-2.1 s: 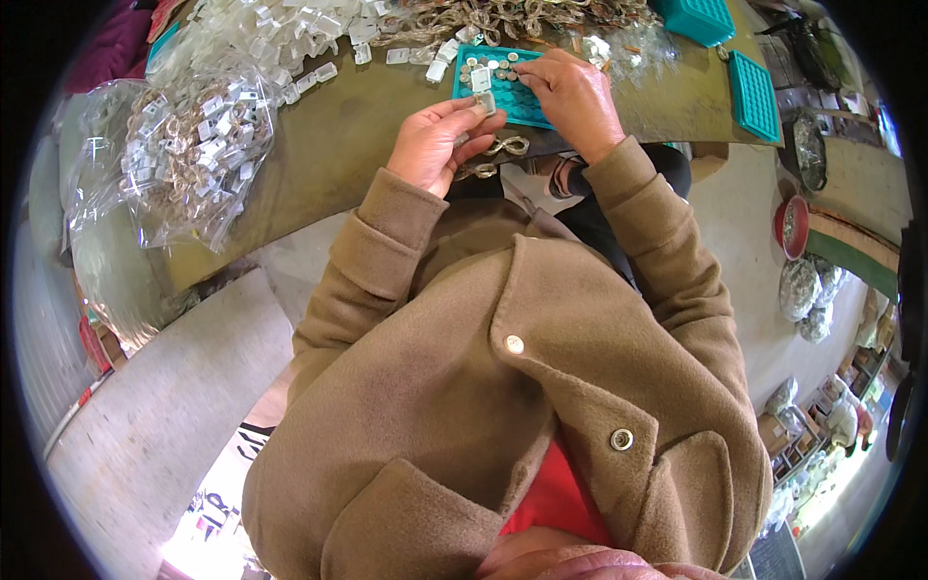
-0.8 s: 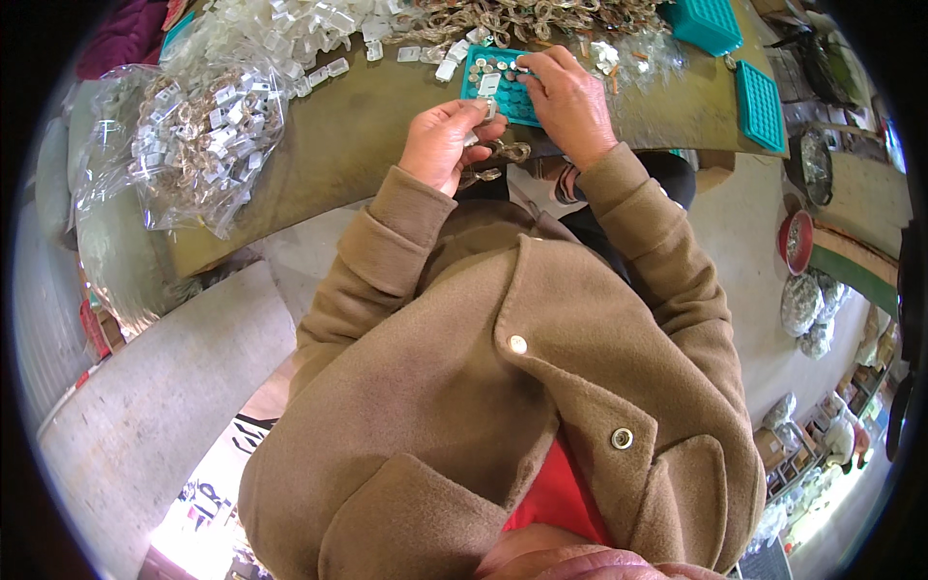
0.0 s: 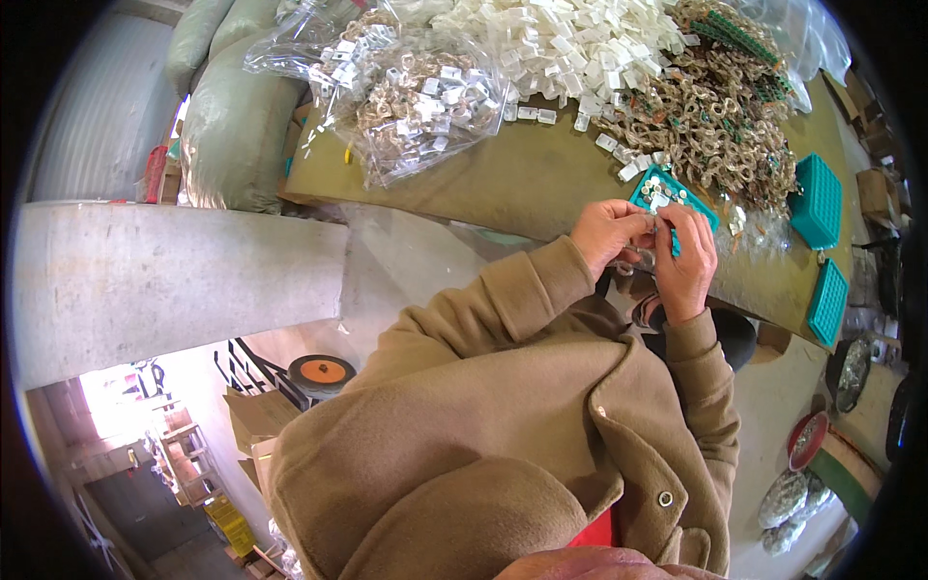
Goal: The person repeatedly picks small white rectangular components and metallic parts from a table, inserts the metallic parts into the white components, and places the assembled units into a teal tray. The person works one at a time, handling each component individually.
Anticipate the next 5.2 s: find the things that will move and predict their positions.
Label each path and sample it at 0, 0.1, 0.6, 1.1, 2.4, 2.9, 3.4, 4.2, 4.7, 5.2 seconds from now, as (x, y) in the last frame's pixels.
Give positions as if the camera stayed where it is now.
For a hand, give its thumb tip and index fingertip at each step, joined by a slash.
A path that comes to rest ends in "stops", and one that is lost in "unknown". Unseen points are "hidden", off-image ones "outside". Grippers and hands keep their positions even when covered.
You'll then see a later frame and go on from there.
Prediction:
small white hinged plastic battery case: (654, 219) (651, 219) (665, 210) (659, 216) (671, 267) (675, 274) (683, 270) (667, 257) (661, 256) (602, 200)
coiled copper wire light string: (626, 265) (626, 266) (624, 268) (622, 270) (679, 293) (654, 307) (650, 304) (638, 291) (640, 290) (619, 216)
left hand: (650, 218)/(652, 222) (650, 218)/(654, 219) (651, 226)/(656, 214) (640, 215)/(646, 219) (668, 264)/(676, 269) (676, 260)/(678, 279) (676, 253)/(682, 271) (668, 243)/(666, 257) (661, 238)/(657, 249) (620, 157)/(626, 169)
right hand: (665, 222)/(665, 213) (665, 223)/(663, 214) (663, 218)/(676, 197) (665, 213)/(647, 214) (717, 284)/(737, 267) (708, 299)/(720, 287) (703, 276)/(702, 271) (678, 259)/(677, 255) (676, 260)/(677, 258) (746, 171)/(743, 163)

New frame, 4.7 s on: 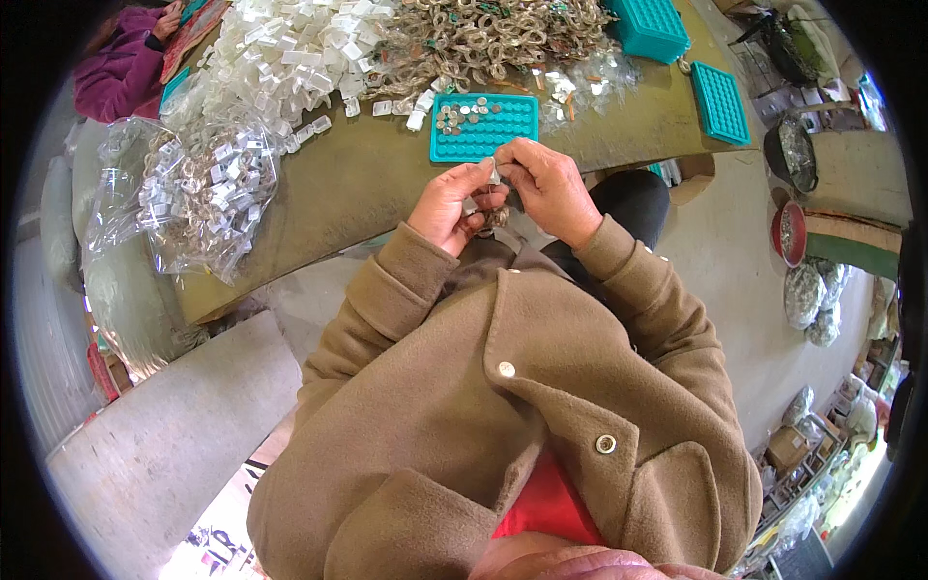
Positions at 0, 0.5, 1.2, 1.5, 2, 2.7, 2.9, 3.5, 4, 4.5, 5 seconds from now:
small white hinged plastic battery case: (493, 174) (381, 173) hidden hidden hidden hidden hidden hidden hidden hidden hidden
coiled copper wire light string: (494, 217) (406, 174) hidden hidden hidden hidden hidden hidden hidden hidden hidden
coiled copper wire light string: hidden hidden hidden hidden hidden (489, 17) (468, 9) (374, 53) (484, 128) (458, 130) (451, 179)
left hand: (482, 158)/(488, 169) (372, 122)/(386, 128) (219, 143)/(220, 131) (394, 100)/(415, 88) (430, 72)/(454, 65) outside/(493, 1) outside (363, 3)/(378, 10) (469, 76)/(476, 92) (462, 132)/(462, 132) (446, 180)/(447, 178)
right hand: (509, 168)/(508, 165) (530, 36)/(523, 31) outside outside (504, 3)/outside (516, 41)/(498, 26) (519, 23)/(503, 3) (508, 1)/outside (508, 64)/(493, 46) (470, 114)/(476, 115) (459, 138)/(463, 135)

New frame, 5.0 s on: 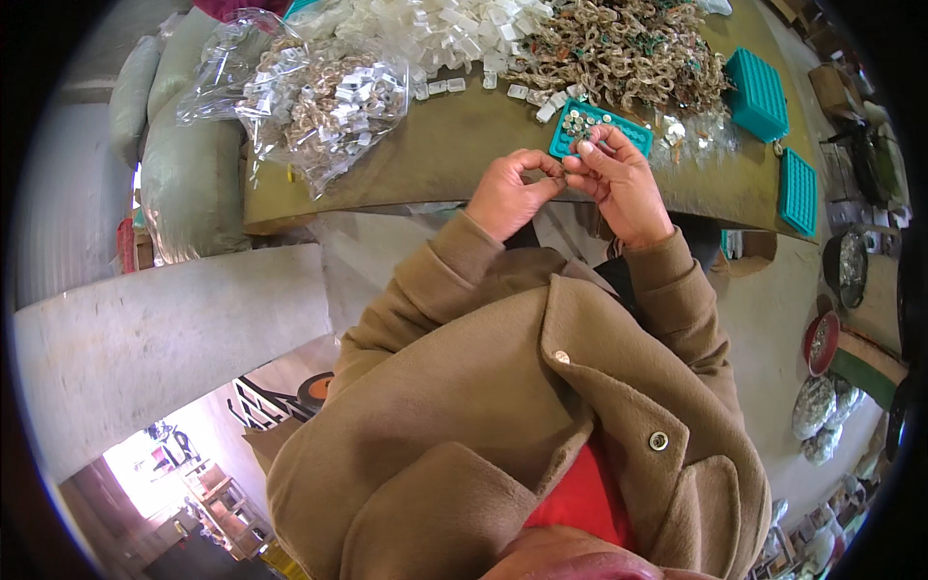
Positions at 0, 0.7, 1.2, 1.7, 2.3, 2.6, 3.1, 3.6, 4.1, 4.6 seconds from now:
small white hinged plastic battery case: (525, 94) (511, 112) (513, 129) (518, 133) (537, 127) (541, 129) (545, 123) (519, 133) (537, 141) (567, 167)
coiled copper wire light string: (566, 174) (560, 177) (558, 177) (557, 195) (559, 193) (565, 206) (564, 198) (560, 187) (581, 175) (578, 186)
left hand: (561, 174)/(560, 172) (503, 117)/(498, 115) (511, 132)/(516, 121) (519, 141)/(526, 118) (531, 151)/(535, 129) (528, 147)/(533, 126) (535, 144)/(540, 127) (509, 135)/(521, 134) (520, 140)/(533, 139) (566, 180)/(571, 180)
right hand: (586, 142)/(589, 141) (571, 149)/(576, 151) (537, 127)/(538, 131) (549, 139)/(542, 142) (542, 154)/(541, 151) (546, 157)/(548, 157) (544, 151)/(547, 143) (550, 157)/(553, 152) (568, 167)/(570, 151) (622, 126)/(627, 121)

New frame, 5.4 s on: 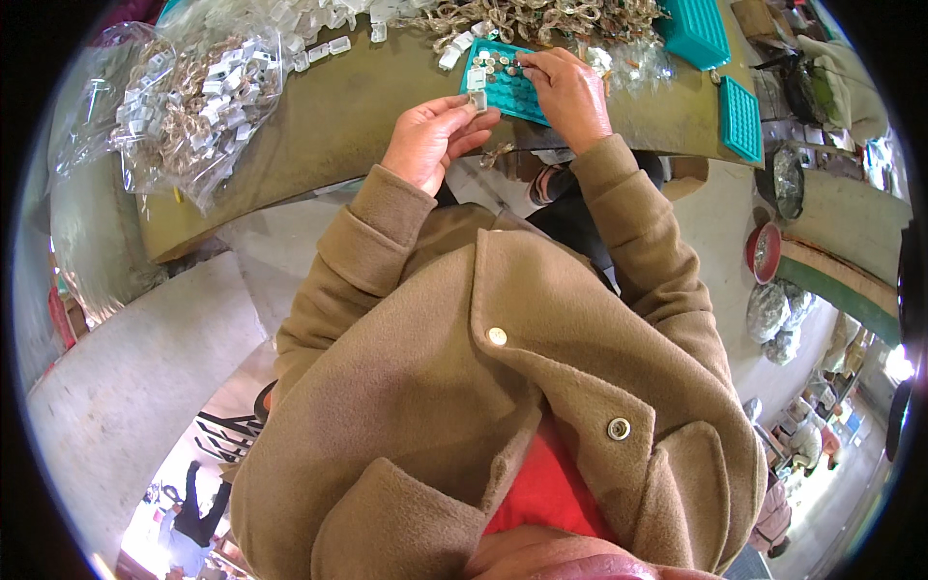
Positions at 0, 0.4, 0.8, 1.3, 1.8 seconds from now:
small white hinged plastic battery case: (477, 90) (482, 88) (483, 104) (451, 92) (464, 88)
silver button cell battery: (516, 62) (509, 82) (479, 118) hidden hidden
left hand: (467, 103)/(481, 99) (478, 104)/(486, 97) (477, 124)/(484, 113) (445, 102)/(457, 104) (459, 104)/(472, 99)
right hand: (533, 68)/(523, 58) (517, 91)/(519, 79) (496, 121)/(494, 116) (494, 75)/(495, 65) (491, 91)/(493, 81)

